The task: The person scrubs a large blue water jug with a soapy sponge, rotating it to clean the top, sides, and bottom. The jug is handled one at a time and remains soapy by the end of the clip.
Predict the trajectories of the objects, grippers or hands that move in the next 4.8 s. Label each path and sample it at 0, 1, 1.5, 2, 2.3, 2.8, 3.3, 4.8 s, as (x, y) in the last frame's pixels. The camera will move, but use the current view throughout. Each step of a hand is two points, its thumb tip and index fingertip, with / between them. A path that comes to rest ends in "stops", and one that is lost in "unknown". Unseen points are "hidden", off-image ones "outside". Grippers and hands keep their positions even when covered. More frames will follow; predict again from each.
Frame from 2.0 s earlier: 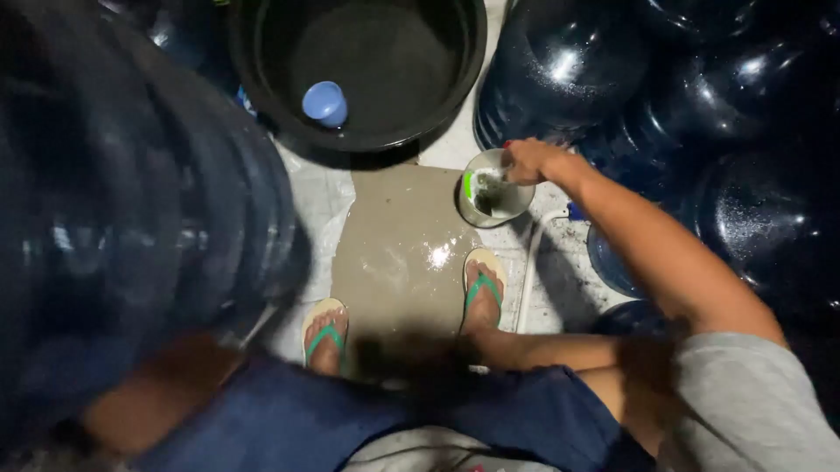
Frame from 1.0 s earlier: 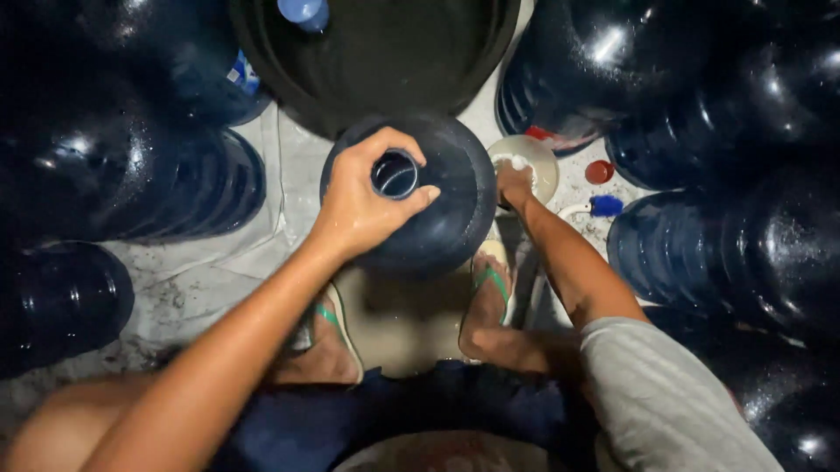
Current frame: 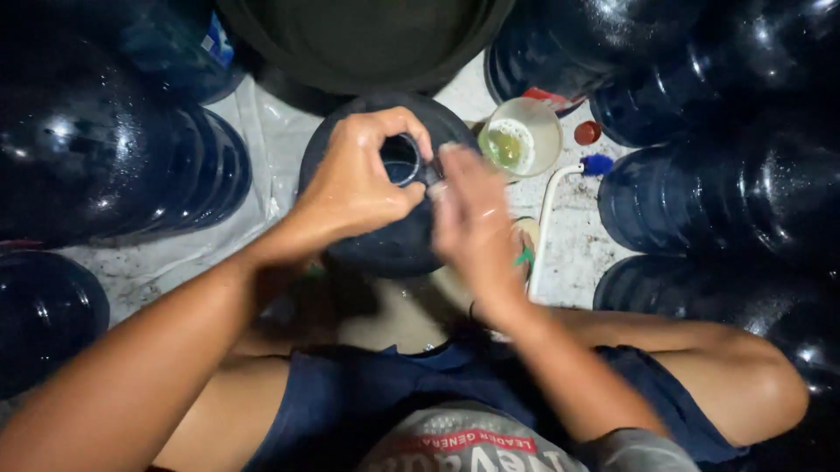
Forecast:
large blue water jug: (390, 184) (400, 186) (401, 205) (397, 217) (402, 223) (413, 217) (413, 219) (386, 203)
soapy scrubbing sponge: (437, 173) (492, 191) (450, 222) (492, 207) (455, 228) (501, 208) (485, 252) (469, 234)
left hand: (419, 181)/(427, 152) (421, 180)/(419, 166) (442, 214)/(443, 201) (438, 220)/(436, 207) (443, 227)/(439, 213) (447, 224)/(444, 213) (441, 213)/(440, 201) (415, 190)/(413, 176)
right hand: (451, 188)/(458, 147) (483, 211)/(501, 178) (451, 239)/(467, 198) (487, 223)/(501, 192) (461, 245)/(475, 200) (498, 227)/(508, 198) (478, 272)/(505, 241) (461, 253)/(484, 217)

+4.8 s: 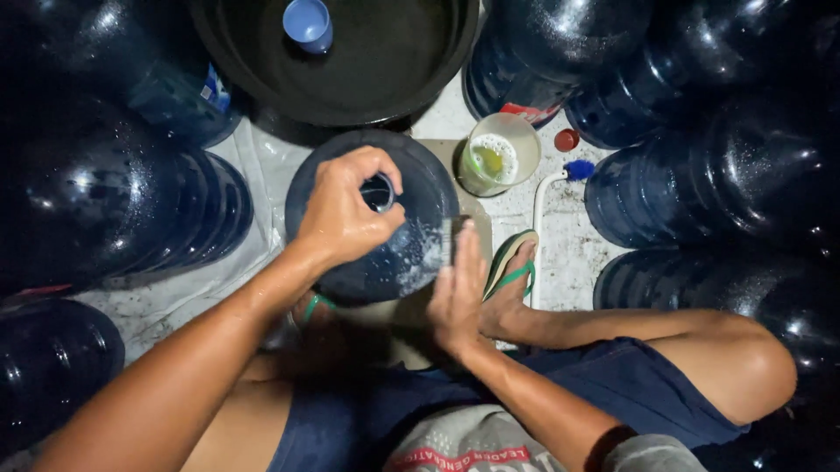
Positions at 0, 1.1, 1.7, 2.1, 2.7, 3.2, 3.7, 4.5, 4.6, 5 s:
large blue water jug: (373, 218) (377, 231) (370, 226) (373, 228) (369, 232) (361, 220) (359, 218) (347, 215) stops
soapy scrubbing sponge: (454, 241) (469, 246) (419, 225) (414, 215) (467, 238) (459, 219) (444, 236) (446, 226) (451, 200) (436, 200)
left hand: (397, 204)/(394, 192) (403, 228)/(407, 214) (416, 218)/(405, 210) (414, 214)/(409, 196) (403, 234)/(399, 213) (412, 209)/(403, 201) (404, 199)/(397, 169) (391, 214)/(388, 215) (387, 212)/(381, 211) (381, 211)/(379, 210)
right hand: (449, 261)/(467, 225) (462, 262)/(480, 232) (425, 247)/(437, 206) (423, 234)/(431, 188) (456, 249)/(466, 223) (456, 243)/(469, 208) (444, 257)/(454, 219) (447, 251)/(461, 217) (453, 227)/(464, 194) (432, 229)/(441, 192)

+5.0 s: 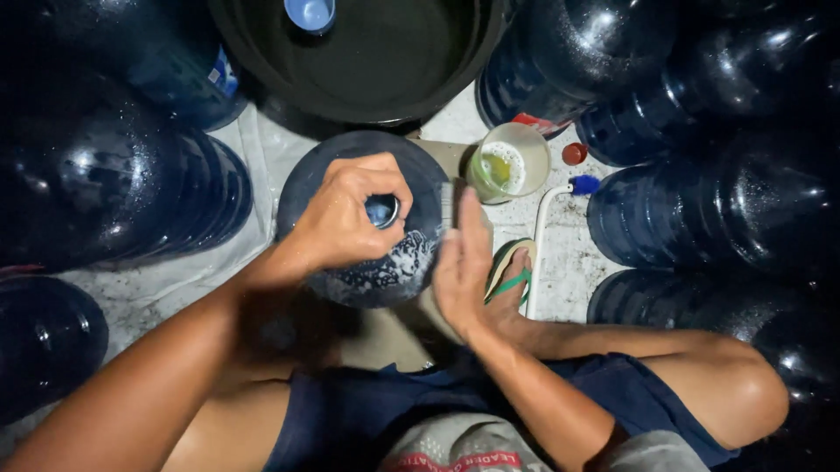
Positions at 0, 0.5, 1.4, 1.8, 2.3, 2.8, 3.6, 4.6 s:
large blue water jug: (366, 218) (367, 218) (363, 223) (378, 214) (382, 212) (376, 216) stops
soapy scrubbing sponge: (453, 206) (424, 226) (461, 203) (470, 217) (466, 216) (467, 226) (469, 207) (417, 193)
left hand: (403, 218)/(401, 217) (412, 225)/(402, 216) (404, 222)/(397, 195) (426, 199)/(421, 192) (428, 191)/(417, 191) (427, 201)/(418, 199) (425, 205)/(415, 201) (410, 189)/(386, 173)
right hand: (446, 235)/(459, 199) (432, 255)/(441, 212) (458, 227)/(466, 188) (467, 239)/(484, 204) (459, 245)/(480, 208) (462, 248)/(477, 215) (471, 222)/(473, 192) (429, 222)/(426, 178)

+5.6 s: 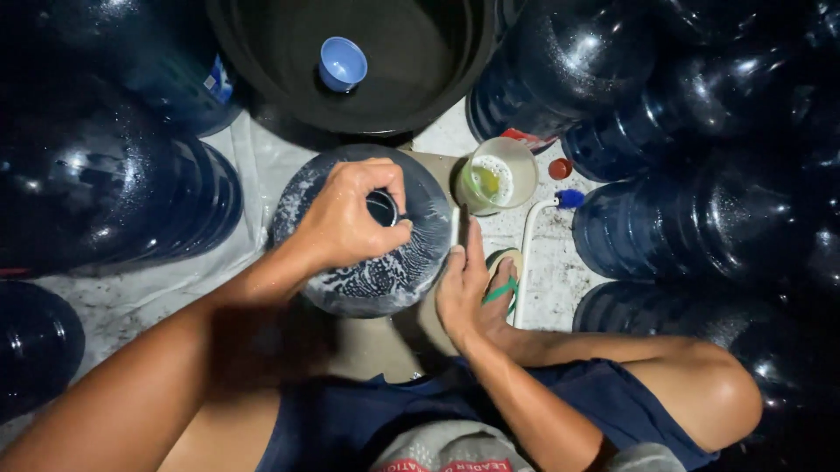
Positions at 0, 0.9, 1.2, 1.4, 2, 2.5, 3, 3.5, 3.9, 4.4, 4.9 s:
large blue water jug: (361, 229) (369, 227) (374, 228) (375, 231) (374, 226) (380, 228) (378, 228) (378, 237) (385, 226) (382, 219) (382, 215)
soapy scrubbing sponge: (461, 227) (421, 243) (411, 208) (448, 224) (421, 211) (427, 158) (419, 261) (464, 256) (474, 233) (453, 242) (471, 201)
left hand: (410, 225)/(394, 213) (403, 217)/(405, 198) (406, 222)/(406, 208) (415, 229)/(417, 210) (405, 235)/(408, 215) (405, 236)/(408, 219) (413, 236)/(411, 215) (419, 224)/(413, 196) (421, 208)/(403, 181) (406, 213)/(404, 190) (406, 219)/(414, 189)
right hand: (460, 254)/(474, 222) (426, 269)/(432, 229) (419, 232)/(429, 190) (447, 246)/(457, 205) (436, 229)/(422, 190) (443, 185)/(414, 152) (425, 285)/(433, 251) (458, 279)/(478, 247) (470, 266)/(483, 239) (460, 265)/(475, 227) (472, 228)/(480, 197)

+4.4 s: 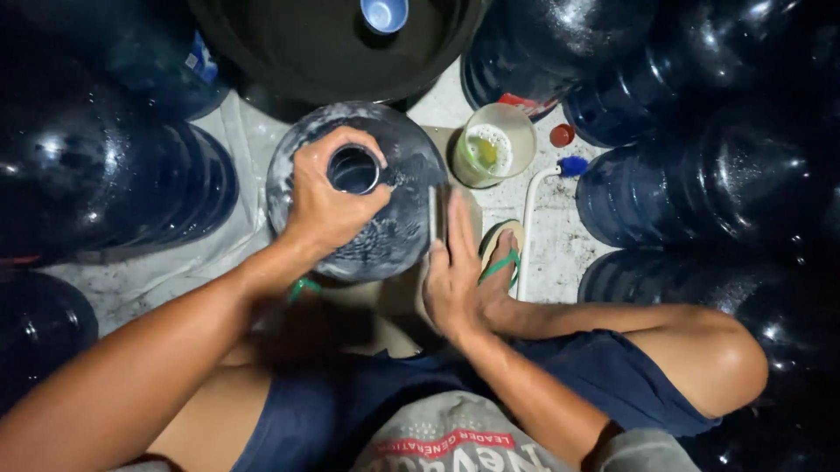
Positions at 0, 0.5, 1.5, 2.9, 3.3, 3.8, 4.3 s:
large blue water jug: (356, 191) (356, 187) (361, 210) (362, 216) (361, 215) (365, 218) (357, 224)
soapy scrubbing sponge: (438, 214) (456, 171) (462, 193) (434, 146) (446, 160) (435, 224) (421, 186)
left hand: (381, 184)/(376, 160) (381, 190)/(387, 159) (403, 214)/(383, 156) (395, 233)/(386, 177) (405, 221)/(372, 181) (407, 219)/(373, 181) (390, 234)/(378, 192)
right hand: (447, 237)/(460, 197) (459, 199)/(466, 167) (462, 205)/(464, 184) (439, 171)/(431, 134) (446, 192)/(445, 151) (437, 249)/(449, 211) (423, 220)/(423, 176)

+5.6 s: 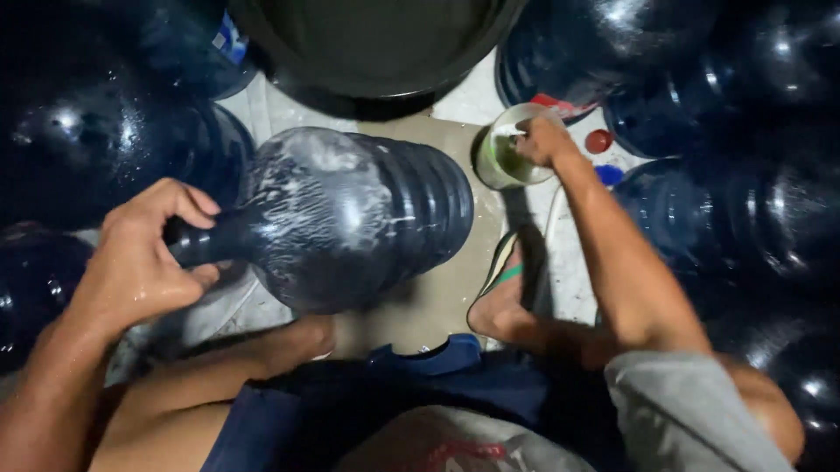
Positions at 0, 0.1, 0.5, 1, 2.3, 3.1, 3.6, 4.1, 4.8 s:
large blue water jug: (344, 216) (338, 217) (320, 224) (335, 246) (349, 253) (357, 259) (343, 238) (330, 260) (334, 241)
soapy scrubbing sponge: (520, 135) (516, 124) (517, 133) (345, 169) (395, 281) (430, 216) (466, 207) (420, 196) (455, 194)
left hand: (214, 270)/(200, 227) (184, 285)/(192, 237) (203, 326)/(214, 313) (263, 320)/(230, 254) (224, 286)/(227, 284) (260, 313)/(236, 301) (291, 328)/(227, 248) (255, 334)/(235, 298) (252, 315)/(226, 265)
right hand: (517, 140)/(523, 136) (513, 142)/(522, 142) (507, 145)/(507, 129) (359, 189)/(345, 159) (397, 301)/(401, 263) (441, 237)/(444, 202) (459, 227)/(469, 195) (426, 207)/(430, 172) (445, 218)/(453, 183)

